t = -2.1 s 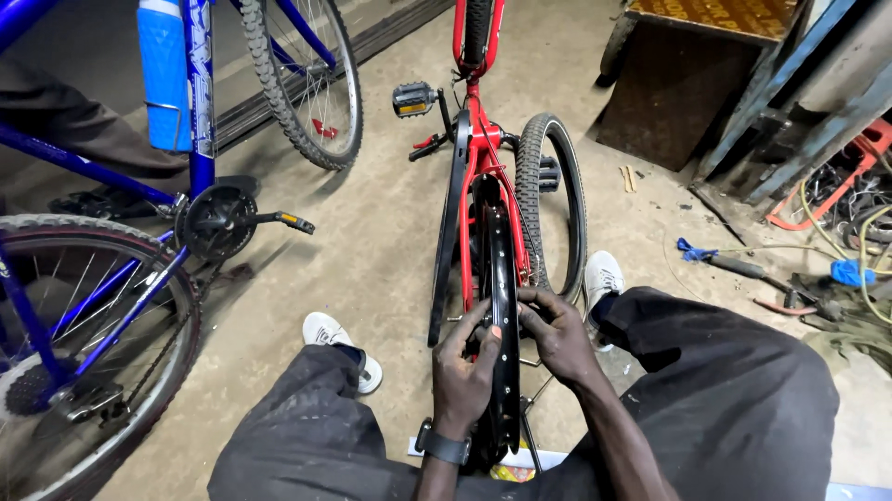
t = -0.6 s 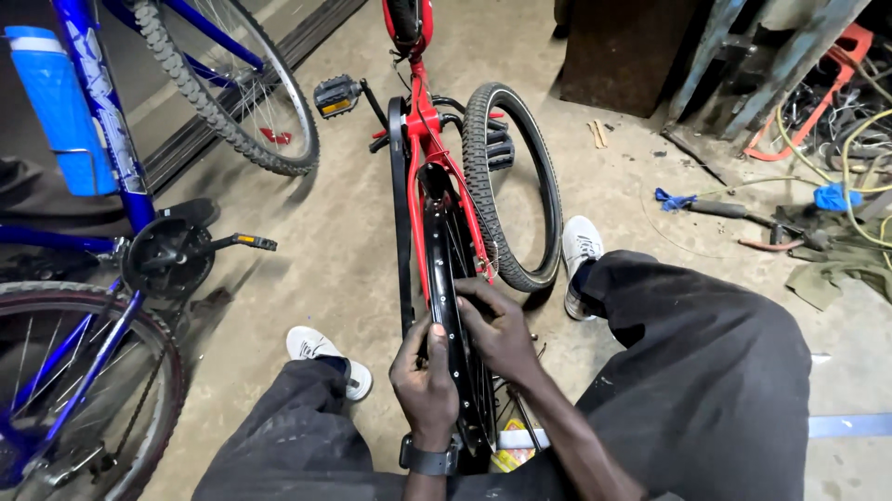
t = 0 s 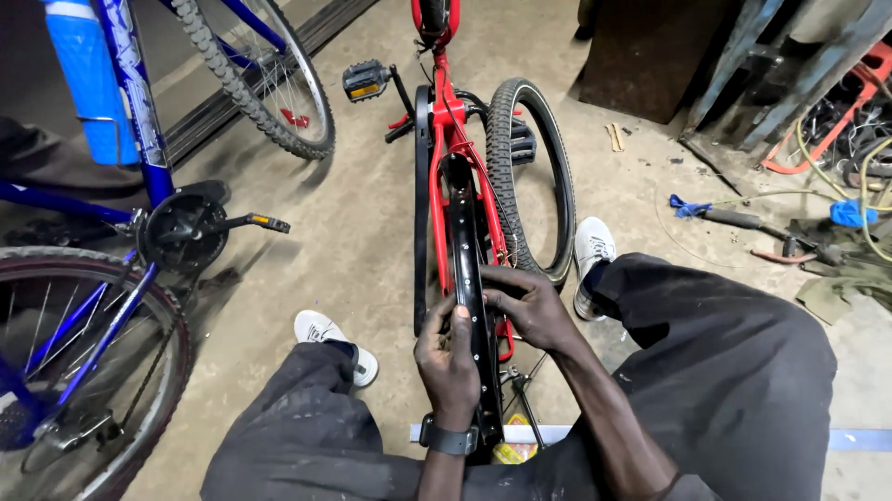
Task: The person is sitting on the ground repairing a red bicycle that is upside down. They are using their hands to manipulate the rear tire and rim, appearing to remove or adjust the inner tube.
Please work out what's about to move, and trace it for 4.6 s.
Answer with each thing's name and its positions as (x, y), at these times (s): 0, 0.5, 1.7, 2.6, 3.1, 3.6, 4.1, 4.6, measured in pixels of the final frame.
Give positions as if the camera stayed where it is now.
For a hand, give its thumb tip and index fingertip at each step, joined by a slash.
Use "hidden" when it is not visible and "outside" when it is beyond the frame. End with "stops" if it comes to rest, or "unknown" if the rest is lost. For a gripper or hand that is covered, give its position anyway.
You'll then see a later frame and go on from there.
black bicycle wheel rim: (471, 309) (472, 317) (466, 325) (466, 328) (462, 331) (460, 333) (461, 339) (466, 330)
left hand: (459, 311)/(462, 296) (456, 316)/(454, 292) (455, 323)/(456, 285) (456, 325)/(440, 296) (450, 341)/(441, 303) (447, 343)/(438, 307) (447, 349)/(439, 310) (453, 343)/(449, 302)
right hand: (481, 293)/(473, 271) (480, 294)/(478, 264) (476, 303)/(478, 301) (473, 305)/(479, 300) (477, 312)/(470, 304) (472, 310)/(474, 306) (475, 311)/(481, 314) (487, 301)/(499, 302)

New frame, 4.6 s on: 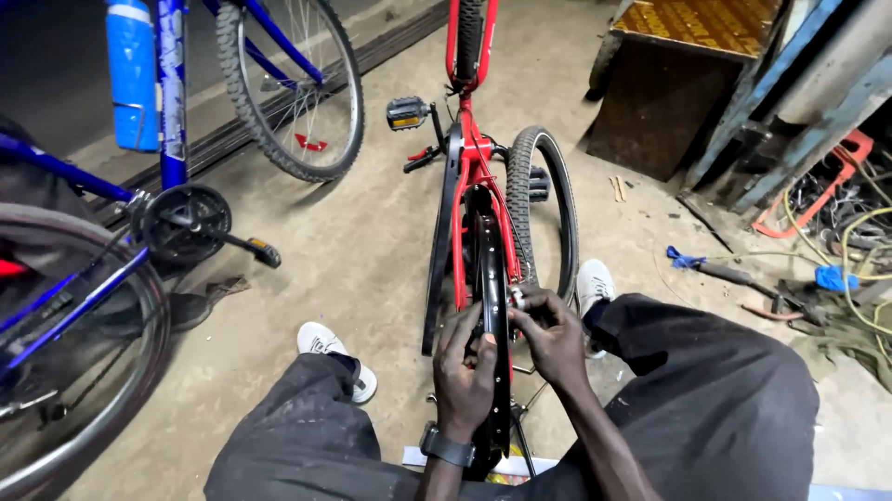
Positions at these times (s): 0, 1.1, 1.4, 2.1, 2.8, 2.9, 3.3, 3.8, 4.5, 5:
left hand: (487, 337)/(481, 303) (488, 339)/(487, 316) (487, 339)/(486, 316) (491, 344)/(478, 300) (491, 323)/(483, 296) (491, 323)/(483, 299) (491, 320)/(485, 304) (489, 319)/(484, 305) (488, 317)/(483, 304) (491, 289)/(484, 264)
right hand: (511, 310)/(522, 311) (499, 326)/(509, 324) (500, 327)/(508, 325) (509, 316)/(519, 310) (499, 304)/(506, 301) (498, 307)/(508, 306) (499, 313)/(506, 310) (497, 315)/(504, 311) (500, 316)/(504, 309) (494, 278)/(506, 260)

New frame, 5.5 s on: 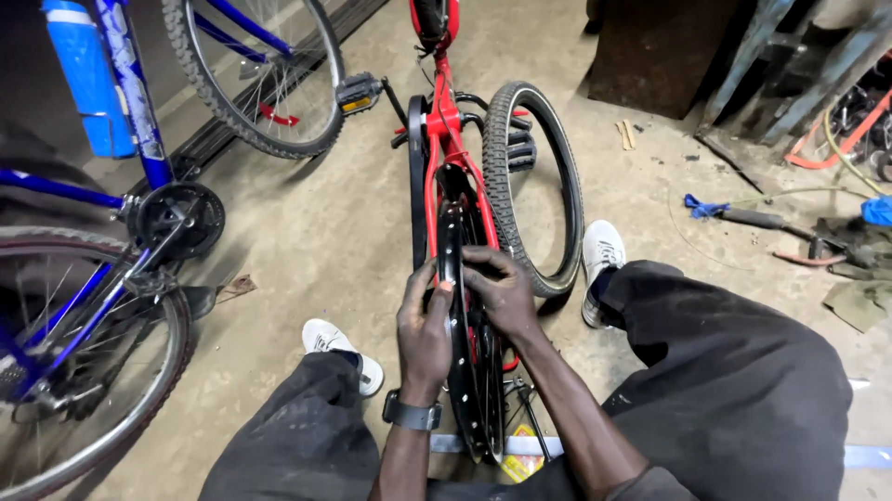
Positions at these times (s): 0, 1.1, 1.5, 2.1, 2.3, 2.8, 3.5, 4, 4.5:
black bicycle wheel rim: (460, 320) (461, 327) (459, 327) (460, 334) (456, 336) (458, 341) (457, 344) (449, 352) (447, 352)
left hand: (444, 287)/(440, 260) (442, 301)/(432, 275) (447, 306)/(434, 279) (445, 316)/(433, 293) (441, 319)/(428, 287) (442, 323)/(432, 277) (441, 336)/(407, 295) (432, 341)/(418, 300) (433, 361)/(415, 303)
right hand: (457, 272)/(463, 257) (468, 268)/(459, 258) (462, 269)/(453, 261) (458, 289)/(461, 276) (456, 291)/(463, 282) (465, 293)/(465, 296) (456, 293)/(465, 293) (446, 300)/(461, 297) (460, 300)/(465, 303)

